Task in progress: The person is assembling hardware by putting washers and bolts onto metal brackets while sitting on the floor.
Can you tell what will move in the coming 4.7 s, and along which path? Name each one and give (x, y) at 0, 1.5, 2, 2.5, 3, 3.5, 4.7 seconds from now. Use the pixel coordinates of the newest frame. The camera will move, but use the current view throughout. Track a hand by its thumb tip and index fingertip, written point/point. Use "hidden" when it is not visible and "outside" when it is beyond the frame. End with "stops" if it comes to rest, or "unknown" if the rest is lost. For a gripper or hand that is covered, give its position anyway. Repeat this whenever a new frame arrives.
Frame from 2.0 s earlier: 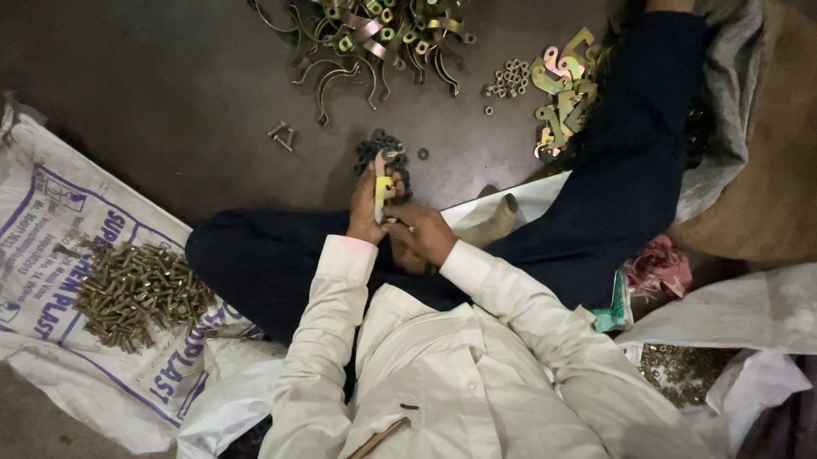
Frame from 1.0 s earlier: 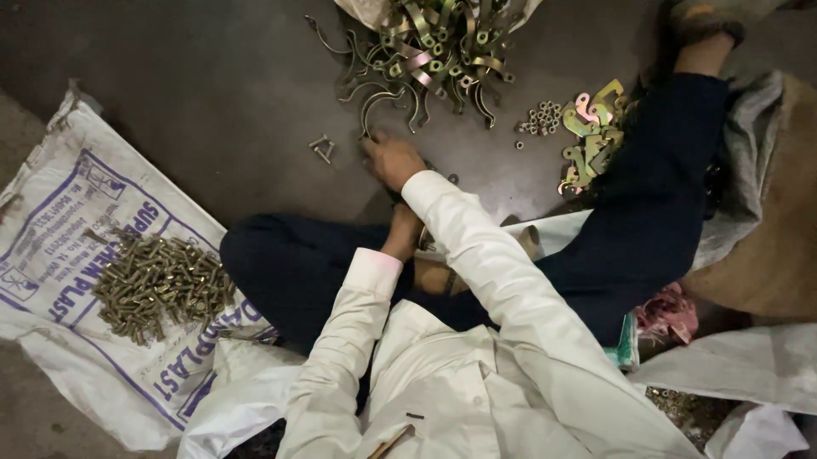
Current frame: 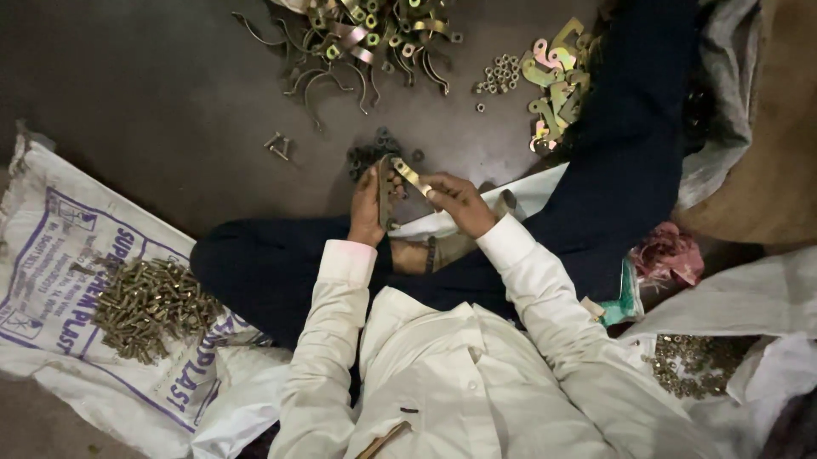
metal clamp assembly with plates and bolts: (383, 193) (382, 183) (410, 188) (396, 182) (390, 178) (397, 178) (397, 179)
curved brass clamp half: (414, 179) (415, 182) (413, 181) (400, 184) (395, 177) (404, 175) (403, 176)
left hand: (372, 168)/(388, 161) (348, 164)/(385, 152) (402, 185)/(419, 167) (392, 178)/(399, 157) (409, 195)/(389, 156) (417, 191)/(390, 152) (423, 197)/(393, 156)
right hand: (430, 197)/(420, 183) (419, 188)/(412, 174) (403, 212)/(407, 161) (467, 103)/(475, 88) (476, 145)/(464, 139) (409, 174)/(409, 163) (411, 175)/(410, 161)

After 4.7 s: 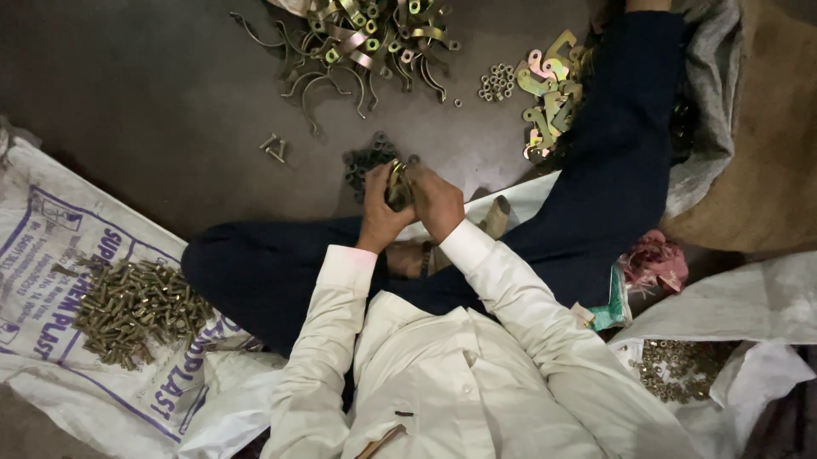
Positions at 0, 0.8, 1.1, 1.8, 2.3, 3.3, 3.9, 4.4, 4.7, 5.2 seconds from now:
metal clamp assembly with plates and bolts: (398, 185) (400, 186) (401, 184) (398, 183) (371, 172) (374, 172) (378, 173) (373, 169) stops
curved brass clamp half: (403, 182) (406, 183) (408, 180) (404, 179) (374, 170) (378, 170) (383, 173) (377, 168) stops
left hand: (423, 204)/(395, 162) (420, 203)/(392, 162) (421, 202)/(394, 161) (422, 198)/(390, 159) (391, 183)/(368, 153) (394, 186)/(368, 151) (400, 189)/(371, 150) (395, 182)/(367, 148) stops
right hand: (412, 181)/(411, 168) (405, 198)/(417, 183) (404, 194)/(421, 161) (404, 173)/(409, 162) (437, 187)/(437, 173) (395, 212)/(409, 214) (392, 215)/(407, 209) (399, 221)/(406, 197) (396, 228)/(404, 207) (399, 208)/(400, 196)

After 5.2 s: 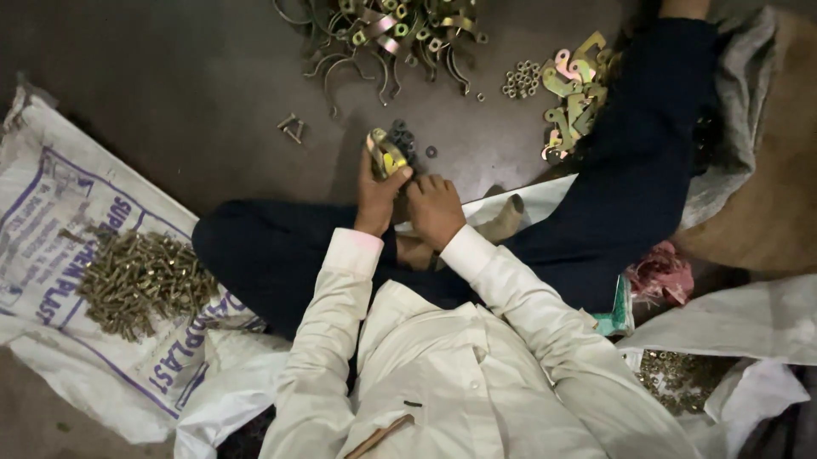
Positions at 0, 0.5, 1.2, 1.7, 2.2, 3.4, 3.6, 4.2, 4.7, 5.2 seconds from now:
metal clamp assembly with plates and bolts: (387, 156) (386, 160) (326, 216) hidden hidden hidden hidden hidden hidden hidden
curved brass clamp half: (331, 69) (331, 69) (331, 69) (331, 69) (365, 108) hidden hidden (414, 180) (424, 182) (382, 152)
short metal bolt: (291, 134) (291, 134) (291, 134) (291, 134) (291, 134) hidden hidden (446, 143) (439, 152) (410, 184)
left hand: (408, 172)/(384, 137) (405, 173)/(380, 138) (447, 214)/(450, 185) (447, 211)/(446, 190) (402, 162)/(408, 154) (413, 177)/(408, 161) (420, 177)/(416, 163) (417, 177)/(418, 179) (425, 182)/(427, 177) (393, 160)/(393, 151)
right hand: (411, 202)/(413, 190) (395, 202)/(413, 204) (362, 280)/(335, 256) (382, 133)/(378, 124) (374, 118)/(368, 104) (355, 176)/(344, 165) (344, 179)/(333, 165) (448, 148)/(441, 154) (436, 154)/(443, 151) (418, 187)/(418, 201)

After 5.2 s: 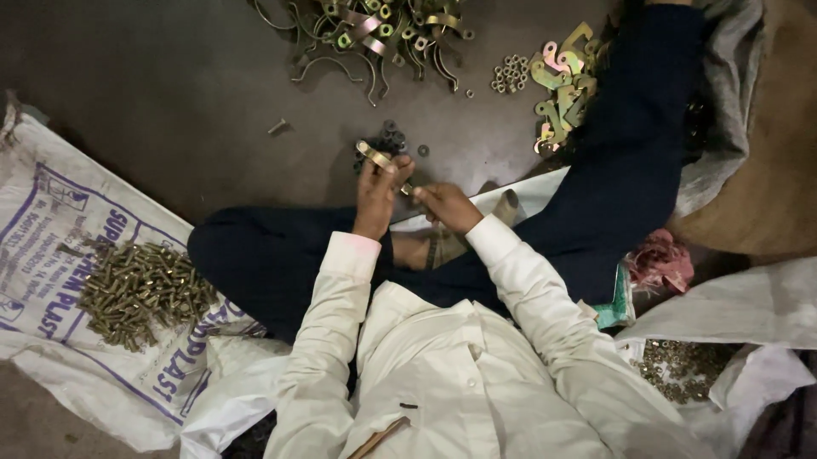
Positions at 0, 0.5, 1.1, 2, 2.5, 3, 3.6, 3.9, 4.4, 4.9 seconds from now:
curved brass clamp half: (379, 159) (366, 158) (378, 171) (390, 190) (376, 183) (368, 182) (373, 184) (377, 178) (382, 181) (384, 183)
flat hooked brass plate: hidden hidden hidden hidden hidden hidden hidden hidden (573, 74) (565, 94)
short metal bolt: (408, 190) hidden hidden hidden (390, 221) (389, 215) (395, 212) (398, 211) (402, 218) (401, 219)
short metal bolt: hidden hidden hidden (414, 163) (391, 154) (382, 151) (382, 155) (389, 147) (398, 154) (402, 156)
left hand: (391, 166)/(390, 157) (371, 163)/(373, 148) (387, 167)/(378, 159) (389, 166)/(408, 164) (367, 163)/(380, 156) (361, 162)/(372, 152) (360, 166)/(378, 181) (363, 159)/(378, 151) (374, 164)/(387, 156) (379, 164)/(391, 156)
right hand: (417, 192)/(417, 205) (416, 151)/(398, 124) (452, 142)/(448, 135) (429, 169)/(423, 155) (425, 191)/(418, 182) (410, 221)/(403, 214) (386, 233)/(381, 215) (432, 185)/(427, 170) (545, 95)/(553, 88) (551, 100)/(552, 96)

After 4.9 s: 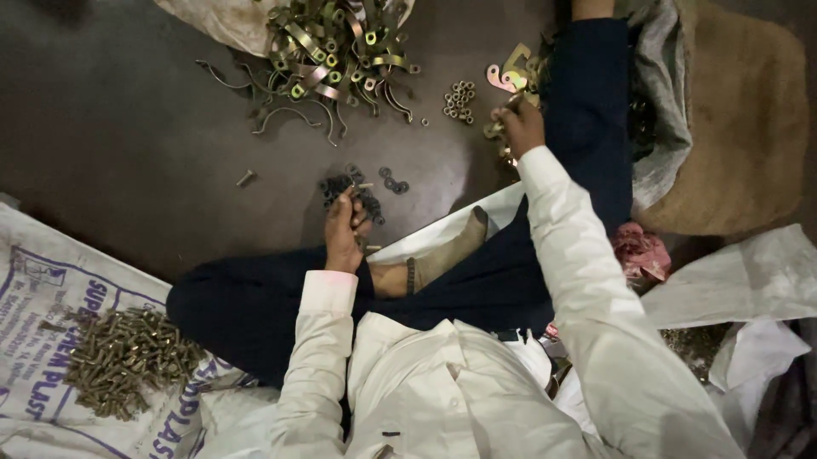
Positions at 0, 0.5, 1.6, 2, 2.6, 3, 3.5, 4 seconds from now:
curved brass clamp half: (350, 215) (354, 212) (361, 228) (344, 210) (369, 228) (364, 225) (368, 224) (341, 214)
flat hooked brass plate: (513, 106) (458, 141) (391, 176) (351, 194) (379, 212) (372, 209) (377, 208) (342, 197)
flat hooked brass plate: (495, 129) (437, 166) (383, 197) (378, 263) (369, 242) (365, 242) (367, 240) (351, 230)
short metal bolt: (364, 186) (371, 185) hidden hidden (391, 200) (383, 194) (388, 195) hidden
left hand: (343, 197)/(355, 187) (347, 196)/(359, 188) (356, 208)/(367, 219) (329, 193)/(351, 184) (366, 203)/(384, 209) (358, 201)/(371, 202) (362, 201)/(379, 204) (327, 194)/(344, 199)
right hand: (501, 113)/(502, 109) (447, 161)/(442, 163) (392, 193)/(389, 194) (373, 259)/(369, 265) (428, 189)/(425, 177) (394, 207)/(391, 200) (391, 203)/(390, 185) (369, 248)/(355, 229)

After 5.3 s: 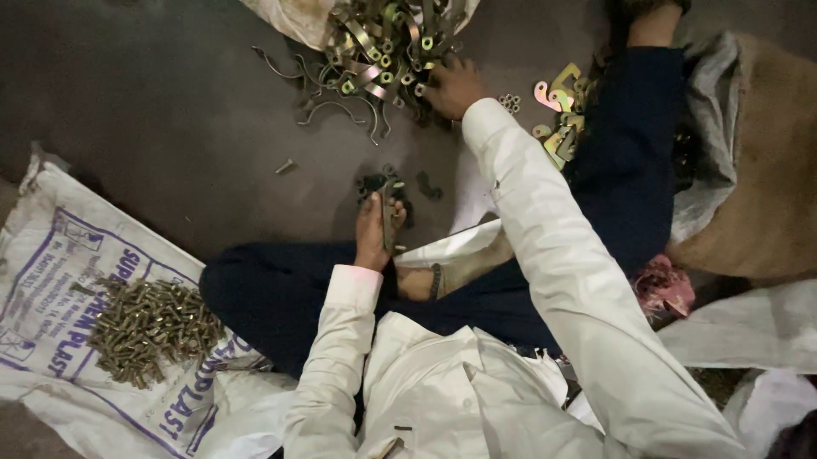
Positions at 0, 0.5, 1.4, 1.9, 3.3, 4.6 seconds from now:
curved brass clamp half: (384, 217) (384, 214) (389, 216) (380, 208) (398, 203) (409, 204)
curved brass clamp half: (431, 87) (429, 141) (410, 216) (422, 206) (405, 201) (419, 202)
left hand: (374, 194)/(386, 197) (371, 191)/(384, 188) (382, 192)/(396, 188) (359, 196)/(394, 182) (395, 192)/(406, 182) (435, 222)/(409, 180)
right hand: (425, 91)/(432, 66) (443, 163)/(440, 143) (419, 219)/(416, 201) (426, 212)/(418, 198) (481, 134)/(475, 117) (428, 185)/(429, 180)

